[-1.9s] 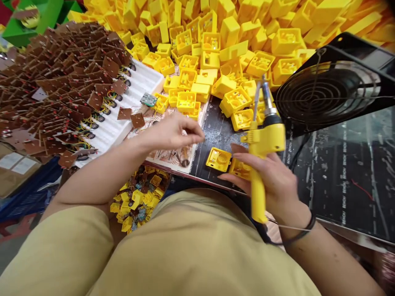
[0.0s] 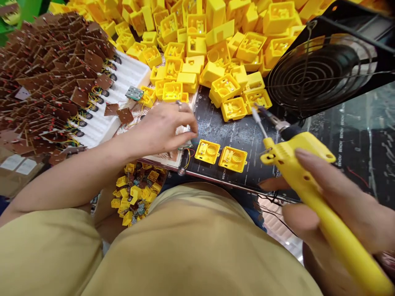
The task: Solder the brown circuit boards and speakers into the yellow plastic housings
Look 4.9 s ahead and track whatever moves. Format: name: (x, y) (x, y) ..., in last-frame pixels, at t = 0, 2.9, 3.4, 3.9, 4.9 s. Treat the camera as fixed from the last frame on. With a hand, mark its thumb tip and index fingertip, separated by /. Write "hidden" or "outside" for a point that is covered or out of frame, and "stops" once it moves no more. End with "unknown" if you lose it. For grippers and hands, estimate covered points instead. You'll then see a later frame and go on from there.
yellow plastic housing: (233, 159) (233, 159) (233, 159) (233, 159) (221, 159)
small blue circuit board with speaker: (135, 94) (135, 94) (135, 94) (135, 94) (136, 104)
left hand: (193, 138)/(193, 138) (194, 149)/(191, 152) (195, 148)/(191, 152) (196, 147)/(199, 150) (147, 82)/(150, 86)

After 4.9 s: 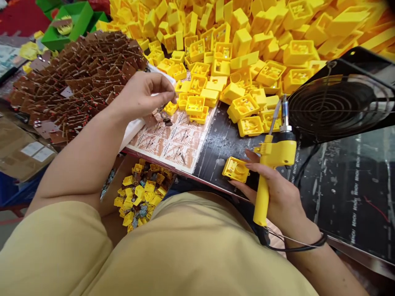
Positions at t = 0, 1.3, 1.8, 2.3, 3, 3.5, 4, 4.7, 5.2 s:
yellow soldering gun: (270, 163) (302, 225) (322, 226) (320, 194) (276, 158) hidden hidden (249, 147) (280, 182)
yellow plastic housing: (236, 170) (230, 163) (231, 163) (231, 162) (236, 164) hidden hidden (230, 158) (236, 164)
brown circuit board with speaker: (150, 120) (150, 120) (150, 120) (176, 132) (219, 151) (211, 163) (212, 162) (214, 162) hidden
left hand: (179, 93)/(177, 96) (221, 151)/(219, 153) (220, 151)/(219, 154) (219, 143)/(219, 138) (214, 138)/(209, 147) (210, 161)/(215, 154) (225, 154)/(233, 155) (221, 153)/(220, 156) (222, 159)/(223, 163)
right hand: (237, 179)/(244, 166) (290, 220)/(281, 212) (298, 221)/(302, 214) (279, 195)/(281, 179) (232, 168)/(243, 155) unknown

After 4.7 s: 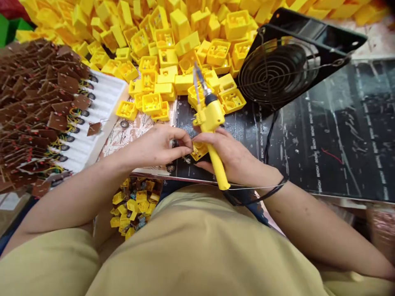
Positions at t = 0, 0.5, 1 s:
yellow soldering gun: (212, 136) (243, 164) (295, 210)
yellow plastic housing: (199, 150) (208, 154) (209, 156)
left hand: (189, 148)/(189, 151) (194, 153)/(196, 156) (195, 156)/(196, 159)

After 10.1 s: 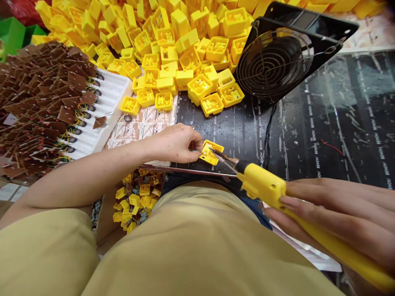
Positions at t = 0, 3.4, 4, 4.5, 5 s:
yellow soldering gun: (287, 206) hidden hidden (249, 140) (226, 139)
yellow plastic housing: (211, 152) (217, 158) hidden hidden hidden
yellow plastic housing: hidden hidden (166, 114) (181, 144) (178, 152)
yellow plastic housing: hidden hidden (183, 108) (183, 108) (205, 145)
left hand: (194, 153)/(195, 156) (207, 167)/(220, 157) (170, 129)/(170, 112) (179, 156)/(188, 128) (182, 158)/(183, 137)

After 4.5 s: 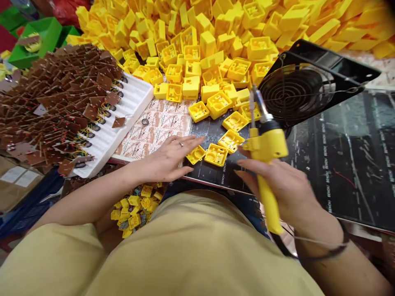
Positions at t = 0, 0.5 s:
yellow soldering gun: (265, 160) (243, 157)
yellow plastic housing: (196, 154) (190, 160)
left hand: (192, 165)/(205, 139) (194, 167)/(197, 146)
right hand: (243, 172)/(236, 164) (217, 174)/(218, 159)

